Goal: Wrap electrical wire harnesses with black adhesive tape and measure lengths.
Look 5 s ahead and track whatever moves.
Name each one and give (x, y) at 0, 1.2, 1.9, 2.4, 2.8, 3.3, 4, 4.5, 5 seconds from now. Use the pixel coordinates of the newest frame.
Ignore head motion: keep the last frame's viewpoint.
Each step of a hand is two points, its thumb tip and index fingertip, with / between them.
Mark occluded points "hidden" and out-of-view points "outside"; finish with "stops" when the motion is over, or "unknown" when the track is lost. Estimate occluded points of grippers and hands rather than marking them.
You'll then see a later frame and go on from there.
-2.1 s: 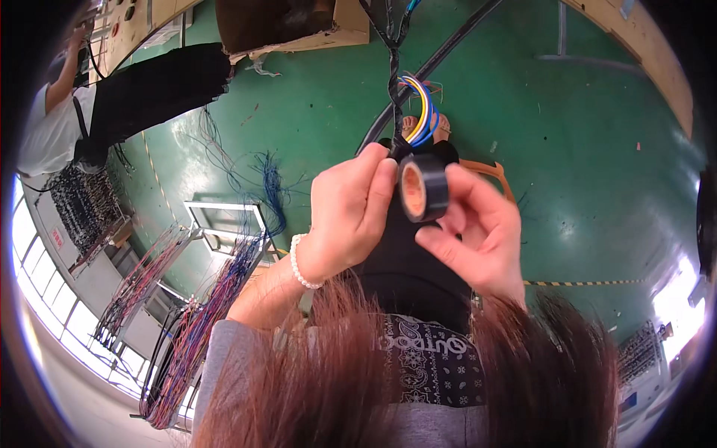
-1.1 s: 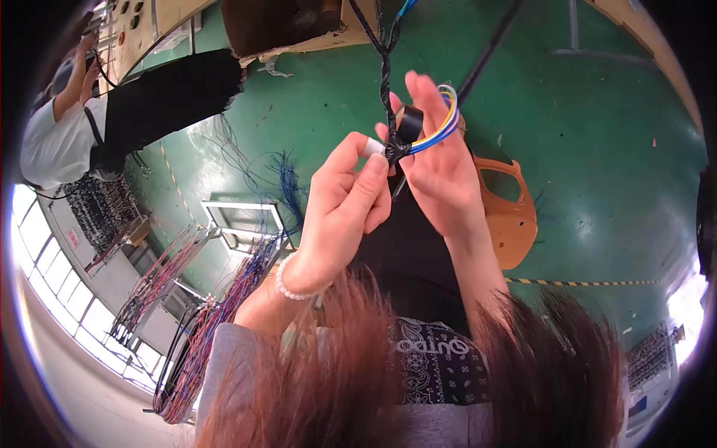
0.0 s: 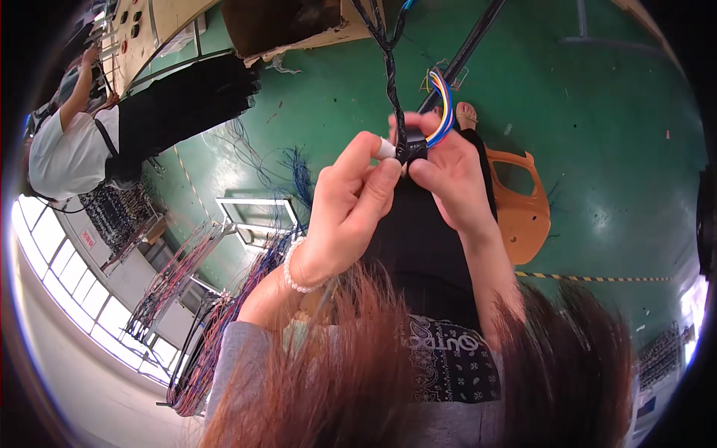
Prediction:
black tape roll: (414, 143) hidden outside hidden hidden hidden hidden hidden hidden
black-sleeved wire harness with white connectors: (401, 148) (373, 67) (427, 66) outside (540, 21) outside hidden hidden hidden
left hand: (389, 165)/(387, 171) (415, 161)/(405, 157) (445, 151)/(427, 147) (364, 115)/(360, 120) (359, 148)/(371, 148) (448, 149)/(444, 150) unknown
right hand: (407, 173)/(395, 121) (515, 104)/(513, 106) unknown

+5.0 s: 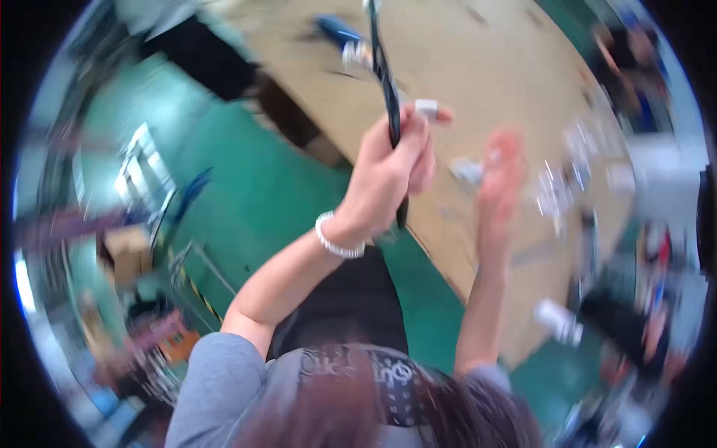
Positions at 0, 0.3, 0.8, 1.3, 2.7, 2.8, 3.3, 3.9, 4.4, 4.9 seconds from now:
black-sleeved wire harness with white connectors: (394, 129) (156, 270) (116, 373) hidden hidden hidden hidden hidden hidden hidden
black-sleeved wire harness with white connectors: hidden hidden hidden hidden (139, 358) (149, 336) (273, 284) (486, 260) (473, 212) (475, 199)
left hand: (430, 124)/(452, 127) (56, 312)/(53, 300) (197, 419)/(193, 417) (188, 444)/(191, 436) (126, 368)/(127, 374) (132, 307)/(128, 315) (248, 222)/(298, 180) (484, 254)/(490, 236) (468, 220)/(466, 212) (467, 206)/(465, 198)
right hand: (463, 194)/(481, 152) (282, 243)/(284, 240) (42, 304)/(50, 295) unknown

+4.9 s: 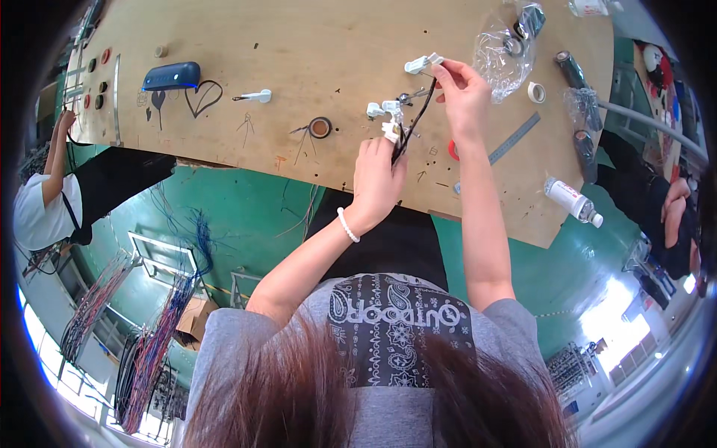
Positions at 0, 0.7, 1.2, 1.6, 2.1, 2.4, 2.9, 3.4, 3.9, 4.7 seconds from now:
black-sleeved wire harness with white connectors: (400, 149) (396, 144) (396, 144) (392, 152) (397, 137) (389, 160) (389, 155) (391, 157) (393, 153) (399, 147)
left hand: (399, 153)/(392, 146) (424, 54)/(423, 55) (424, 55)/(421, 58) (362, 92)/(354, 85) (397, 140)/(385, 137) (397, 149)/(388, 143) (407, 145)/(400, 137) (403, 145)/(397, 138) (406, 143)/(398, 138) (409, 155)/(403, 139)
right hand: (434, 67)/(435, 64) (429, 64)/(428, 63) (432, 65)/(429, 65) (438, 82)/(441, 79) (458, 148)/(455, 140) (419, 128)/(418, 115) (410, 114)/(410, 103) (408, 117)/(396, 104) (408, 115)/(399, 100) (412, 121)/(409, 108)

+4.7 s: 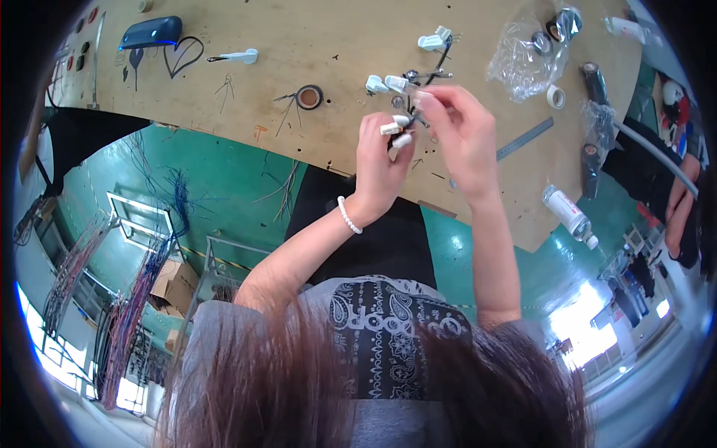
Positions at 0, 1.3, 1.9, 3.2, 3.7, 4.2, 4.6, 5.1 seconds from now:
black-sleeved wire harness with white connectors: (401, 134) (386, 130) (387, 136) (399, 134) (394, 133) (401, 128) stops
left hand: (409, 142)/(406, 124) (396, 134)/(392, 132) (401, 142)/(399, 133) (404, 140)/(394, 137) (406, 146)/(399, 134) (404, 141)/(396, 136) (408, 143)/(397, 138) (404, 139)/(394, 135)
right hand: (422, 107)/(421, 91) (404, 128)/(407, 117) (412, 126)/(417, 122) (408, 139)/(412, 124) (434, 103)/(441, 99) (421, 96)/(423, 87) (394, 91)/(394, 85) (392, 76)/(402, 78)

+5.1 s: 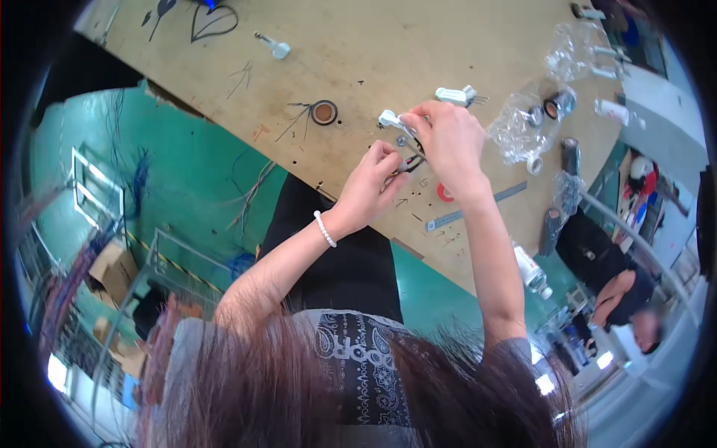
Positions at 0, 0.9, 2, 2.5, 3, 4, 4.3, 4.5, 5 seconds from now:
black-sleeved wire harness with white connectors: (409, 166) (388, 165) (380, 172) (371, 176) (398, 161) (383, 180) (378, 184) (407, 151) (413, 147)
left hand: (404, 177)/(396, 171) (393, 168)/(379, 169) (410, 152)/(401, 145) (407, 150)/(399, 152) (404, 157)/(392, 163) (400, 156)/(397, 148) (422, 152)/(409, 166) (418, 153)/(407, 162) (423, 159)/(410, 165)
right hand: (417, 117)/(423, 121) (402, 147)/(398, 152) (369, 186)/(367, 177) (338, 197)/(321, 201) (414, 170)/(403, 163) (406, 159)/(382, 159) (395, 170)/(377, 169) (413, 199)/(411, 189) (321, 129)/(327, 111)

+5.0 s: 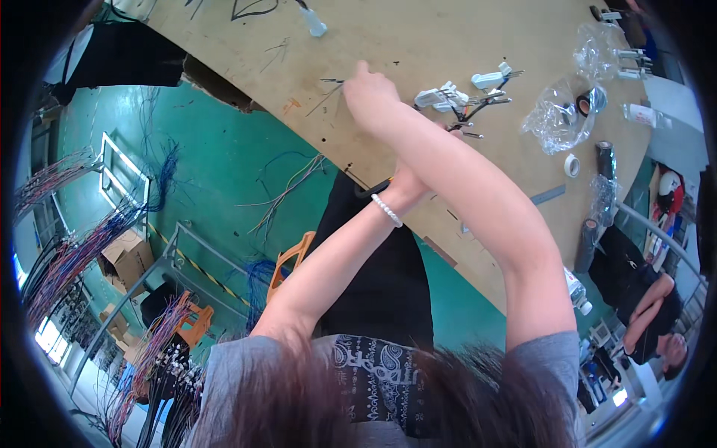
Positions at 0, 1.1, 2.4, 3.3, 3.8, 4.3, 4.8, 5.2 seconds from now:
black tape roll: hidden (469, 179) (466, 148) (440, 130) (452, 136) (439, 118) (442, 126) (460, 141)
black-sleeved wire harness with white connectors: (450, 128) (441, 140) (444, 140) (444, 144) (460, 127) (448, 140) (446, 138) (458, 131)
left hand: (460, 139)/(447, 148) (451, 175)/(449, 169) (445, 146)/(443, 137) (435, 135)/(416, 120) (450, 158)/(418, 118) (444, 132)/(418, 113) (439, 131)/(417, 117) (453, 164)/(446, 140)
right hand: (355, 110)/(361, 94) (473, 199)/(466, 195) (471, 160)/(472, 157) (440, 150)/(454, 134) (431, 155)/(460, 139) (438, 146)/(441, 135) (439, 147)/(436, 141) (437, 141)/(465, 139)

